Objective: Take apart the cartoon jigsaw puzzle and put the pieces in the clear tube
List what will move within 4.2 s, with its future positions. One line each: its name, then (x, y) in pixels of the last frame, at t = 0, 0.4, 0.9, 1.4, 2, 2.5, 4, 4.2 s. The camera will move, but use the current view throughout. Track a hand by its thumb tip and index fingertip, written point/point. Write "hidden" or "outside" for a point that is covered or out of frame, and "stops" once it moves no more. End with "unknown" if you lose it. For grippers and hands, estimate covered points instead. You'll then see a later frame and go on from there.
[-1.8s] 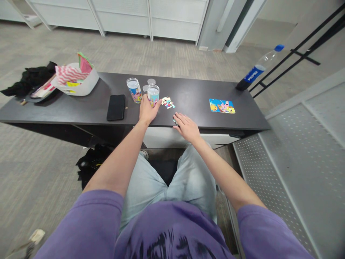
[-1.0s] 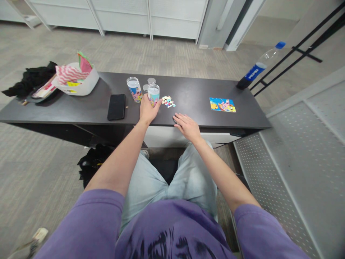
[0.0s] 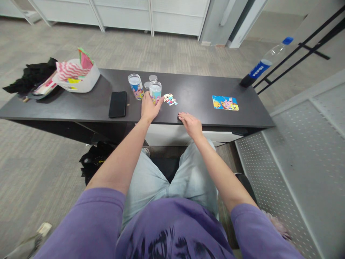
clear tube with light blue label: (155, 92) (155, 92) (158, 93) (165, 96) (164, 95) (160, 94) stops
handful of jigsaw pieces: (180, 118) (181, 112) (193, 100) (187, 86) (171, 87) hidden hidden hidden
left hand: (161, 99)/(154, 96) (162, 99)/(154, 96) (163, 100)/(156, 94) (166, 104)/(161, 95) (165, 104)/(160, 95) (165, 102)/(159, 93) stops
right hand: (174, 119)/(175, 116) (176, 111)/(177, 110) (193, 88)/(193, 95) (191, 76)/(187, 76) (189, 61)/(172, 68) (196, 61)/(187, 73) (185, 113)/(190, 111) (188, 112)/(194, 110)

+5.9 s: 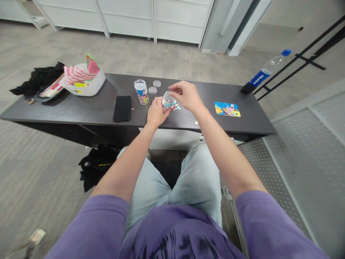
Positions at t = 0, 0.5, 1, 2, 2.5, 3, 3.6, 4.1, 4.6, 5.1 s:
clear tube with light blue label: (167, 101) (167, 101) (170, 103) (161, 100) stops
single jigsaw piece: (196, 123) (197, 122) (194, 117) hidden hidden hidden hidden hidden hidden hidden
left hand: (169, 110)/(165, 100) (170, 110)/(166, 100) (171, 111)/(168, 100) (167, 105)/(161, 98) stops
right hand: (171, 94)/(168, 92) (194, 120)/(195, 118) (188, 115)/(196, 117) (166, 111)/(164, 104) (167, 106)/(174, 102) (168, 105)/(171, 104) (173, 99)/(177, 99) (176, 108)/(179, 106) (176, 108)/(178, 105) (174, 110)/(171, 96)

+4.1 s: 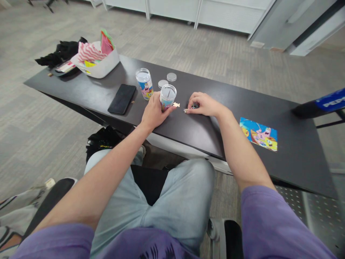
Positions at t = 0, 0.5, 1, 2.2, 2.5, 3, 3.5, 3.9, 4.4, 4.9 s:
colourful pile of jigsaw pieces: (192, 107) (193, 106) (193, 104) (185, 109) (187, 110) (188, 110) (188, 108) stops
right hand: (184, 113)/(188, 111) (185, 112)/(189, 109) (181, 114)/(183, 95) (174, 110)/(177, 107) (176, 103)/(182, 99) (179, 103)/(184, 97) (181, 101)/(185, 97) (182, 98)/(184, 98) (185, 98)/(186, 98) (186, 97)/(184, 97)

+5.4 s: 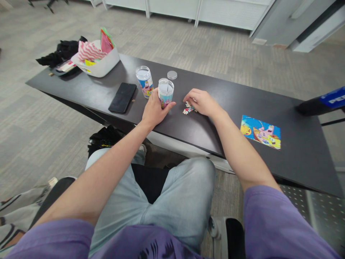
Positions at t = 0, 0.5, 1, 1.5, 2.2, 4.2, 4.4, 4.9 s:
clear tube with light blue label: (165, 93) (166, 93) (166, 93) (167, 94) (168, 93) (175, 104) stops
colourful pile of jigsaw pieces: (189, 108) (187, 109) (189, 108) (184, 112) (190, 119) (220, 112) (222, 104) (194, 78)
left hand: (174, 103)/(164, 90) (176, 103)/(164, 90) (175, 104)/(164, 91) (173, 102)/(167, 90) (174, 103)/(169, 93) (179, 115)/(177, 104) stops
right hand: (183, 101)/(185, 103) (180, 106)/(182, 108) (183, 101)/(187, 99) (175, 122)/(175, 107) (179, 121)/(182, 115) (205, 92)/(209, 93) (222, 76)/(222, 80) (212, 52)/(198, 67)

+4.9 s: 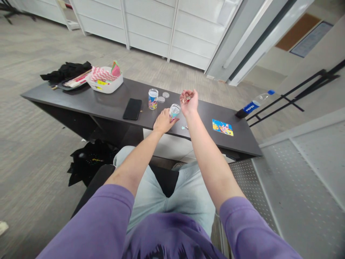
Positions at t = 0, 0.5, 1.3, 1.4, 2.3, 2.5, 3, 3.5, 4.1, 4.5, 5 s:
few loose jigsaw pieces: hidden hidden (192, 127) (192, 128) (190, 126) (190, 125) (189, 126) (191, 124) (174, 104) hidden hidden
right hand: (195, 86)/(190, 92) (194, 80)/(184, 91) (190, 125)/(192, 123) (189, 127)/(191, 125) (185, 126)/(186, 124) (184, 126)/(186, 124) (184, 125)/(185, 124) (185, 121)/(186, 119) (170, 106)/(174, 103) (181, 105)/(185, 106) (188, 127)/(189, 126)

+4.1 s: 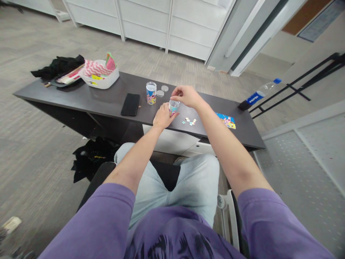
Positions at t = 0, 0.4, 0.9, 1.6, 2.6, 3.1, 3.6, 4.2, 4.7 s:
right hand: (169, 100)/(173, 97) (181, 99)/(185, 99) (189, 121)/(190, 120) (190, 125)/(191, 123) (192, 123)/(194, 120) (190, 123)/(191, 121) (186, 123)/(187, 122) (185, 123)/(186, 122) (185, 115)/(186, 113)

